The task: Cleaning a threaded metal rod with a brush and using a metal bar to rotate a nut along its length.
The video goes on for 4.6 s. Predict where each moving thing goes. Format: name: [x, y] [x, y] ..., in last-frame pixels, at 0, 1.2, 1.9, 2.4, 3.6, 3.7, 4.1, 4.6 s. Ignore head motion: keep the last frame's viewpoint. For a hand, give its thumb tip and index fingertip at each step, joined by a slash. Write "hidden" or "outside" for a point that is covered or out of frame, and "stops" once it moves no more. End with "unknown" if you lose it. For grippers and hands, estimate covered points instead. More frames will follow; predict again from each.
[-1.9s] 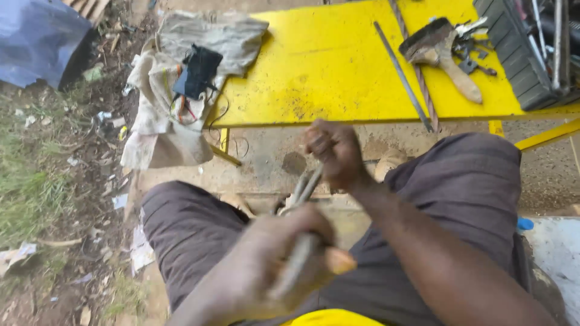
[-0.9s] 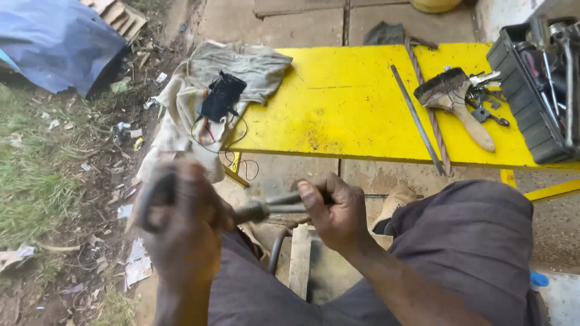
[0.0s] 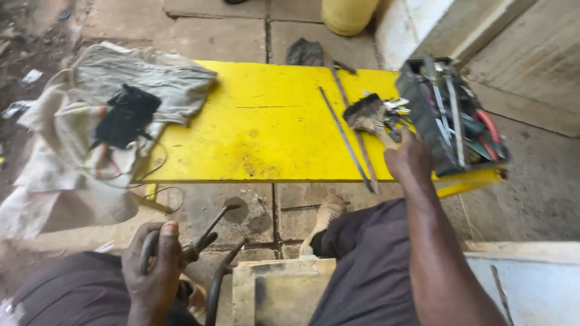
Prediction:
threaded metal rod with hooked end: [183, 254] [117, 252] [134, 260] [141, 256] [148, 248] [149, 249] [156, 253] [136, 277]
nut with bent metal bar handle: [216, 220] [149, 230] [163, 231] [173, 233] [182, 223] [176, 242] [185, 225] [174, 235]
wooden-handled brush: [376, 122] [125, 171] [237, 118] [281, 145] [200, 120] [163, 210] [370, 123] [371, 140]
left hand: [170, 227]/[176, 236] [117, 217]/[136, 230] [122, 220]/[133, 243] [135, 218]/[145, 240] [140, 214]/[147, 236] [136, 215]/[145, 237] [140, 212]/[148, 237] [98, 232]/[117, 255]
right hand: [393, 150]/[395, 133] [190, 162]/[183, 158] [266, 134]/[263, 122] [296, 161]/[297, 151] [225, 142]/[217, 133] [207, 215]/[187, 208] [373, 139]/[373, 127] [357, 165]/[369, 145]

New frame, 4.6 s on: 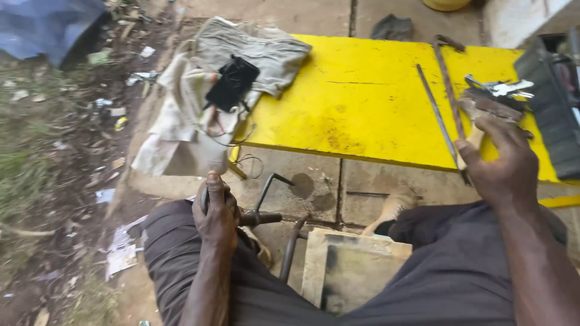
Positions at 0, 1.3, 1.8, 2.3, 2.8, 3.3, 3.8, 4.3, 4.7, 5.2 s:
threaded metal rod with hooked end: [236, 216] [350, 305] [336, 236] [277, 185] [333, 243] [332, 261] [345, 273] [350, 246] [341, 258] [357, 273]
nut with bent metal bar handle: [266, 187] [360, 249] [352, 207] [311, 227] [342, 197] [347, 222] [364, 240] [353, 227] [364, 243] [354, 230]
left hand: [212, 173]/[223, 195] [420, 268]/[377, 277] [384, 150]/[364, 168] [275, 99]/[274, 113] [382, 176]/[357, 192] [379, 180]/[371, 200] [362, 198]/[349, 208] [389, 198]/[355, 239] [414, 245]/[355, 279] [407, 257]/[397, 233]
right hand: [454, 147]/[473, 126] [372, 225]/[393, 248] [366, 181]/[374, 202] [318, 239]/[310, 242] [366, 167]/[358, 187] [377, 189]/[366, 213] [390, 229]/[393, 256] [372, 216]/[377, 244] [379, 223]/[388, 253] [374, 208]/[380, 233]

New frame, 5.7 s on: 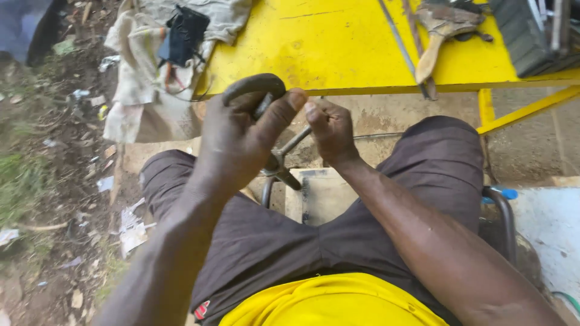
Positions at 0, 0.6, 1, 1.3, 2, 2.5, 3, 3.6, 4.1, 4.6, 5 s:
threaded metal rod with hooked end: [267, 149] [262, 146] [236, 156] [253, 138] [262, 138] [268, 138] [257, 123] [264, 128] [259, 121] [262, 123] [278, 127]
nut with bent metal bar handle: [297, 139] [289, 137] [286, 203] [307, 155] [315, 155] [316, 152] [311, 151] [309, 148] [312, 146] [310, 145] [316, 140]
left hand: [292, 91]/[285, 111] [286, 123]/[286, 125] [225, 39]/[227, 66] [231, 125]/[241, 75] [286, 130]/[266, 119] [291, 137]/[253, 124] [288, 137]/[261, 113] [283, 120]/[246, 101] [282, 109]/[244, 103] [282, 111]/[259, 103] [274, 129]/[265, 99]
right hand: [311, 111]/[319, 134] [286, 102]/[278, 113] [314, 147]/[319, 175] [322, 152]/[335, 180] [331, 144]/[342, 172] [326, 146]/[340, 172] [319, 145]/[333, 171] [317, 136]/[329, 166] [319, 140]/[332, 168] [323, 140]/[333, 165] [327, 138]/[324, 151]

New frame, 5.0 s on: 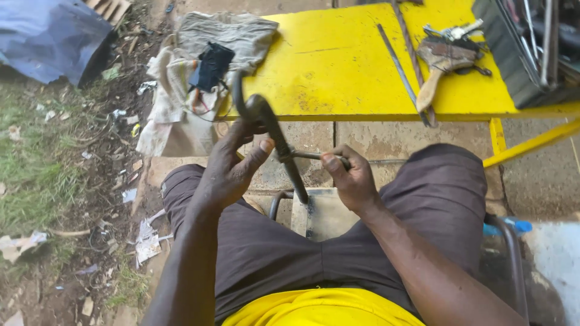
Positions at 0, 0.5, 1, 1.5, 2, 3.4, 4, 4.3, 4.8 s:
threaded metal rod with hooked end: [277, 140] [327, 105] [334, 92] [313, 98] [286, 99] [291, 93] [287, 80] [297, 76] [262, 75]
nut with bent metal bar handle: [315, 156] [348, 134] [354, 130] [338, 125] [323, 118] [269, 131] [259, 109] [254, 104] [245, 130]
left hand: [273, 141]/[269, 117] [294, 179]/[282, 165] [319, 159]/[313, 162] [308, 151]/[311, 164] [286, 151]/[299, 173] [275, 155]/[305, 167] [283, 170]/[287, 147] [278, 166]/[276, 149] [277, 154]/[271, 156]
right hand: [325, 154]/[323, 166] [365, 130]/[350, 143] [373, 126]/[356, 140] [350, 120]/[346, 136] [339, 113]/[328, 127] [312, 106]/[306, 98] [251, 165]/[253, 161] [217, 114]/[264, 107] [237, 146]/[236, 136]

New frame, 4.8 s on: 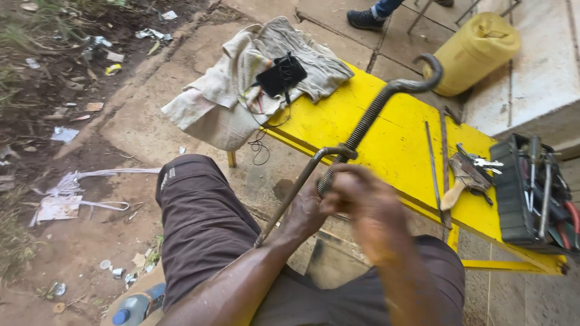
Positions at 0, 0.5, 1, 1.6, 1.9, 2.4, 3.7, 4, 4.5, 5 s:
threaded metal rod with hooked end: [366, 122] [386, 141] [397, 163] [341, 201] [338, 172] [347, 182] [410, 240] [404, 215] [402, 229] [385, 213]
nut with bent metal bar handle: [317, 158] [312, 129] [357, 198] [361, 214] [310, 195] [354, 194] [382, 152] [410, 214] [430, 248] [433, 243]
left hand: [342, 196]/[330, 193] [341, 205]/[331, 201] [352, 221]/[342, 208] [309, 178]/[312, 177] [328, 140]/[401, 113] [383, 196]/[360, 180] [419, 218]/[390, 232] [416, 190]/[422, 166] [445, 219]/[428, 170] [422, 173]/[383, 138]
right hand: [339, 180]/[334, 168] [420, 182]/[409, 177] [478, 161]/[482, 166] [387, 242]/[394, 253] [353, 238]/[359, 262] [348, 258]/[348, 264] [381, 155]/[356, 154] [409, 200]/[391, 212] [448, 244]/[411, 260] [447, 239]/[417, 257]

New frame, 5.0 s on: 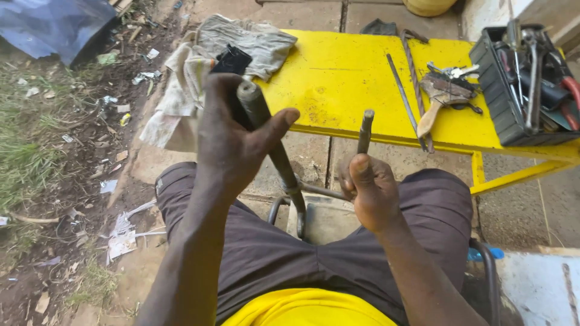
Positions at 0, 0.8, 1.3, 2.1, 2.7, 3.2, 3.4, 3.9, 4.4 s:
threaded metal rod with hooked end: [279, 158] [281, 170] [295, 160] [292, 172] [296, 168] [266, 186] [266, 181] [284, 174] [298, 169]
nut with bent metal bar handle: [358, 172] [363, 191] [376, 193] [366, 200] [373, 194] [361, 201] [352, 197] [367, 181] [376, 173]
left hand: [296, 112]/[251, 94] [288, 166]/[296, 130] [299, 156]/[292, 122] [302, 180]/[301, 155] [265, 162]/[306, 144] [232, 156]/[299, 162] [227, 148]/[271, 176] [283, 120]/[291, 149] [320, 126]/[312, 151]
right hand: [362, 163]/[355, 189] [375, 177]/[359, 202] [384, 184]/[369, 207] [385, 193]/[363, 207] [393, 188]/[364, 200] [374, 196]/[352, 209] [368, 192]/[349, 203] [385, 172]/[350, 187] [393, 159]/[360, 178]

